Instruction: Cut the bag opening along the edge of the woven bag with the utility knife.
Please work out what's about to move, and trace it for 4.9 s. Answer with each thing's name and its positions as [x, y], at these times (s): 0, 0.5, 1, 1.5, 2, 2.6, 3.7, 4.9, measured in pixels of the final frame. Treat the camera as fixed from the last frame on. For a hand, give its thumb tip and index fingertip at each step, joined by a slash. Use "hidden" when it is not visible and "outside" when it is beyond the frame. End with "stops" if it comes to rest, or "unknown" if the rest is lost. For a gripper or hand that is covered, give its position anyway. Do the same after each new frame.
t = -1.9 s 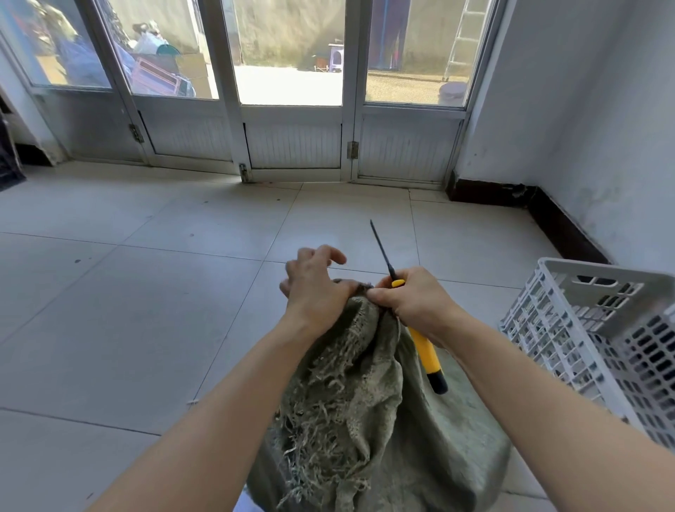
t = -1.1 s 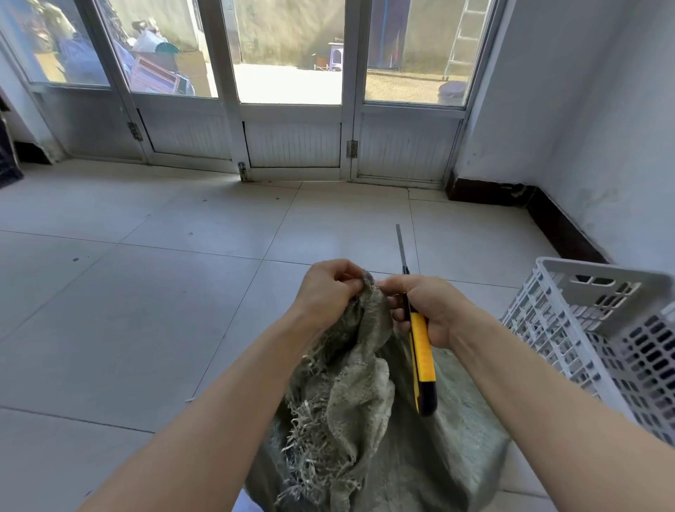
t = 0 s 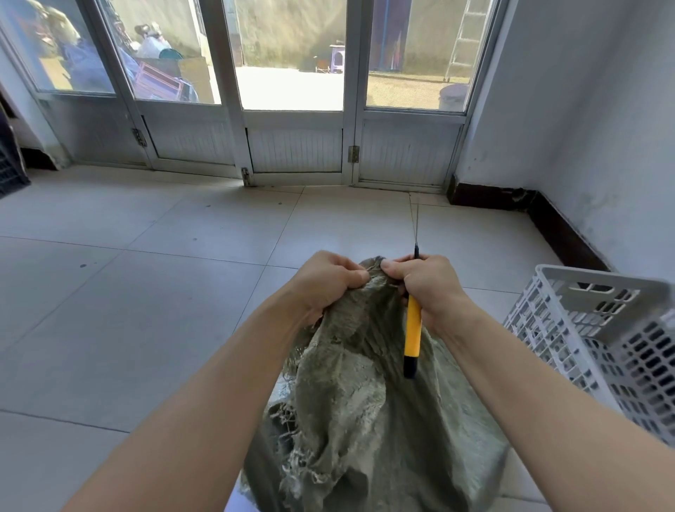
green woven bag: [369, 406] [387, 390] [390, 396] [392, 393] [396, 393] [395, 397] stops
yellow and black utility knife: [413, 311] [452, 292] [454, 298] [509, 305] [517, 302] [521, 305] [527, 313] [529, 309]
left hand: [367, 279]/[369, 282] [393, 254]/[395, 267] [397, 258]/[403, 270] [393, 256]/[402, 270] [392, 257]/[398, 272] [392, 262]/[399, 276] stops
right hand: [380, 264]/[385, 267] [400, 245]/[408, 251] [403, 251]/[411, 260] [435, 284]/[470, 307] [435, 289]/[481, 308] [430, 286]/[482, 310] [428, 292]/[482, 317] [426, 287]/[482, 312]

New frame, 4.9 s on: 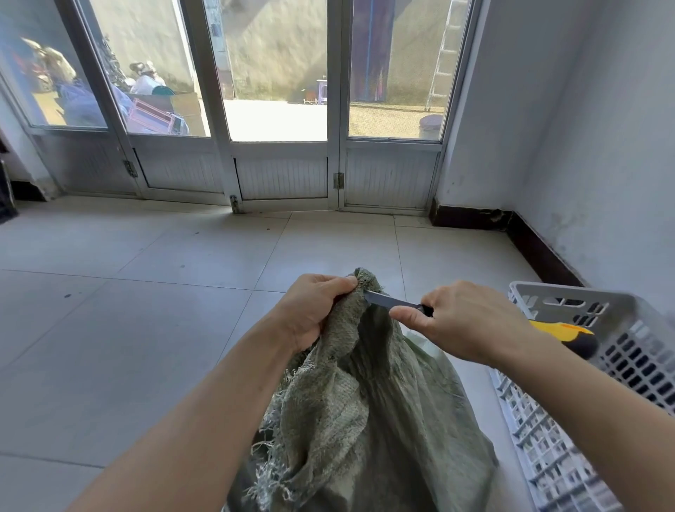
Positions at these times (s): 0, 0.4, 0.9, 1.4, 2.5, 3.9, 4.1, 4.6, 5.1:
green woven bag: [367, 414] [367, 411] [370, 410] [367, 414] [357, 412] [351, 404] [356, 404] [357, 403] [356, 412]
yellow and black utility knife: [480, 322] [437, 332] [439, 354] [421, 338] [417, 364] [424, 321] [422, 324] [432, 309] [432, 317]
left hand: [357, 283]/[365, 298] [355, 278]/[368, 293] [353, 278]/[369, 292] [352, 287]/[362, 297] [344, 288]/[348, 300] [334, 272]/[344, 284] [337, 276]/[352, 287] [340, 266]/[347, 284] [338, 285]/[341, 286]
right hand: [389, 305]/[441, 326] [378, 298]/[423, 334] [373, 288]/[414, 331] [369, 288]/[407, 333] [370, 284]/[384, 334] [356, 290]/[397, 322] [356, 286]/[393, 321] [362, 269]/[397, 304] [363, 282]/[402, 315]

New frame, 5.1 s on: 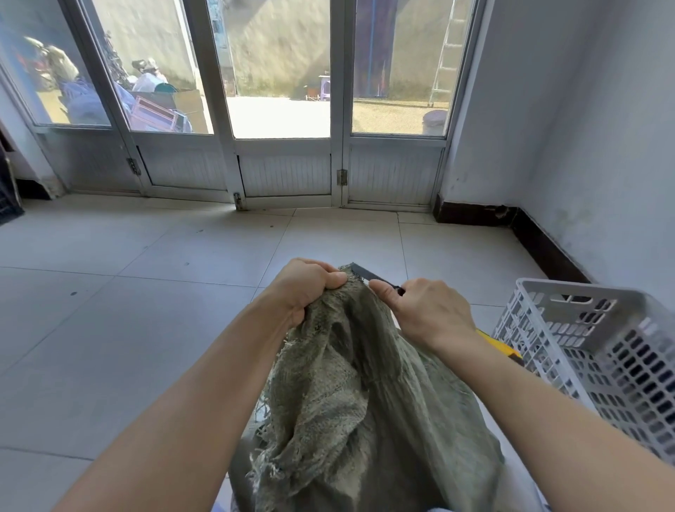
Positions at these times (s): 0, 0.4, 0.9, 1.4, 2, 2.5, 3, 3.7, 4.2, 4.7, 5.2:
green woven bag: [364, 410] [364, 408] [362, 410] [361, 410] [359, 403] [360, 400] [356, 390] [358, 391] [364, 392] [371, 401] [372, 400]
yellow and black utility knife: [441, 315] [450, 324] [412, 314] [409, 317] [412, 317] [402, 318] [403, 302] [398, 314] [414, 322] [416, 328] [442, 324]
left hand: [346, 282]/[348, 284] [347, 289]/[351, 296] [355, 296]/[356, 298] [360, 299]/[356, 287] [347, 282]/[343, 283] [346, 280]/[342, 270] [323, 271]/[318, 274] [357, 299]/[342, 296] [353, 279]/[357, 270] [362, 300]/[363, 295] [366, 275]/[366, 297]
right hand: [371, 279]/[409, 312] [396, 260]/[419, 309] [364, 284]/[371, 284] [361, 278]/[368, 282] [381, 283]/[385, 281] [369, 294]/[367, 285] [381, 277]/[376, 265] [373, 288]/[371, 272] [377, 289]/[382, 284] [370, 301]/[374, 296] [426, 287]/[426, 285]

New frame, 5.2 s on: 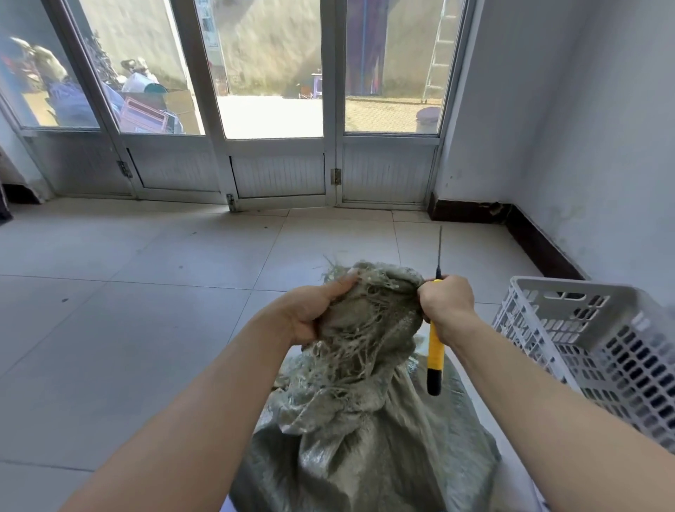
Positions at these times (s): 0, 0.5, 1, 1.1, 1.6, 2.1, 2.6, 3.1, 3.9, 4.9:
green woven bag: [367, 406] [366, 380] [383, 196] [391, 121] hidden outside outside outside [307, 149] [309, 214]
yellow and black utility knife: [437, 327] [461, 285] [560, 129] [579, 73] outside outside outside outside [390, 121] [351, 200]
left hand: [359, 279]/[360, 302] [336, 270]/[324, 260] [262, 45]/[265, 44] outside outside outside outside outside [324, 138]/[342, 137] [308, 184]/[309, 189]
right hand: [420, 290]/[419, 288] [448, 244]/[445, 247] [514, 80]/[508, 91] [523, 30]/[511, 39] outside outside outside outside [356, 116]/[363, 96] [319, 183]/[329, 180]

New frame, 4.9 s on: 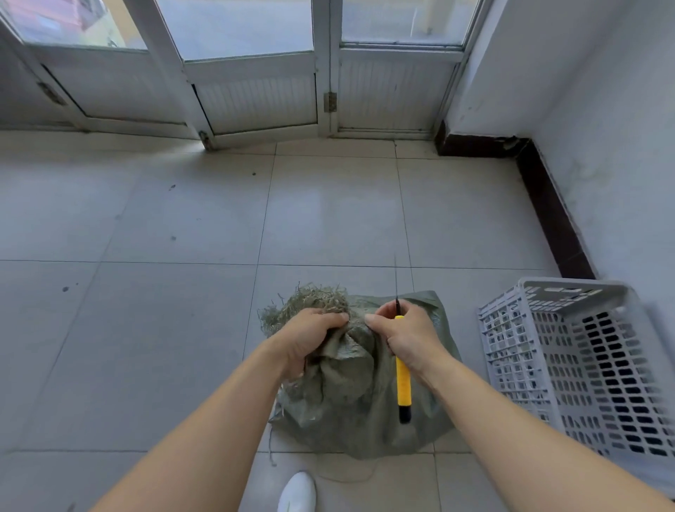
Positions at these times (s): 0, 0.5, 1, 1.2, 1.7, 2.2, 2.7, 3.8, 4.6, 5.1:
green woven bag: [361, 378] [358, 385] [354, 385] [356, 386] [355, 384] [357, 389] [358, 394] [361, 404] [359, 396] [358, 396]
yellow and black utility knife: [402, 359] [395, 379] [389, 384] [389, 384] [393, 381] [386, 395] [433, 388] [423, 425] [450, 387] [446, 394]
left hand: [350, 319]/[353, 331] [353, 322]/[349, 343] [352, 349]/[338, 340] [345, 355]/[335, 335] [332, 338]/[311, 335] [334, 348]/[313, 341] [339, 347]/[314, 348] [334, 367]/[313, 372] [338, 357]/[311, 359] [334, 361]/[309, 359]
right hand: [361, 315]/[374, 320] [355, 343]/[362, 339] [349, 344]/[357, 341] [337, 338]/[352, 340] [340, 327]/[362, 339] [338, 358]/[349, 358] [370, 368]/[396, 381] [374, 409]/[400, 430] [398, 420]/[413, 397] [376, 379]/[390, 367]

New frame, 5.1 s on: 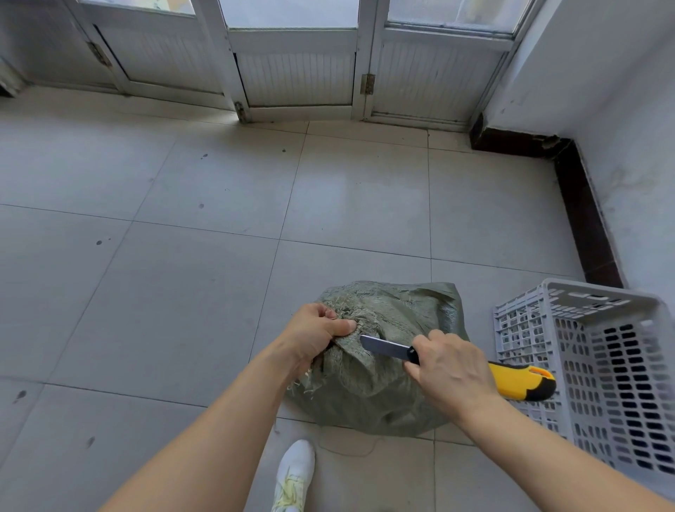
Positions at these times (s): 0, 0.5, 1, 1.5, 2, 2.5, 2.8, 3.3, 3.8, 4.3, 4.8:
green woven bag: [377, 361] [376, 361] [376, 361] [376, 359] [376, 354] [377, 352] [380, 348] [378, 346] [378, 346] [377, 345] [364, 345]
yellow and black utility knife: [464, 368] [465, 373] [463, 370] [459, 372] [447, 365] [451, 354] [421, 377] [425, 339] [439, 344] [408, 337] [407, 335]
left hand: [356, 326]/[332, 320] [354, 324]/[330, 317] [354, 325]/[331, 320] [354, 327]/[334, 323] [349, 319]/[353, 314] [357, 334]/[363, 319] [357, 329]/[360, 312] [356, 319]/[359, 304] [359, 316]/[358, 311] [351, 306]/[344, 296] [344, 301]/[344, 291]
right hand: [395, 347]/[410, 339] [399, 345]/[413, 339] [400, 345]/[413, 340] [395, 347]/[405, 347] [395, 336]/[403, 347] [397, 353]/[414, 347] [382, 344]/[400, 355] [396, 327]/[403, 341] [395, 313]/[399, 323] [386, 321]/[386, 335] [360, 284]/[374, 302]

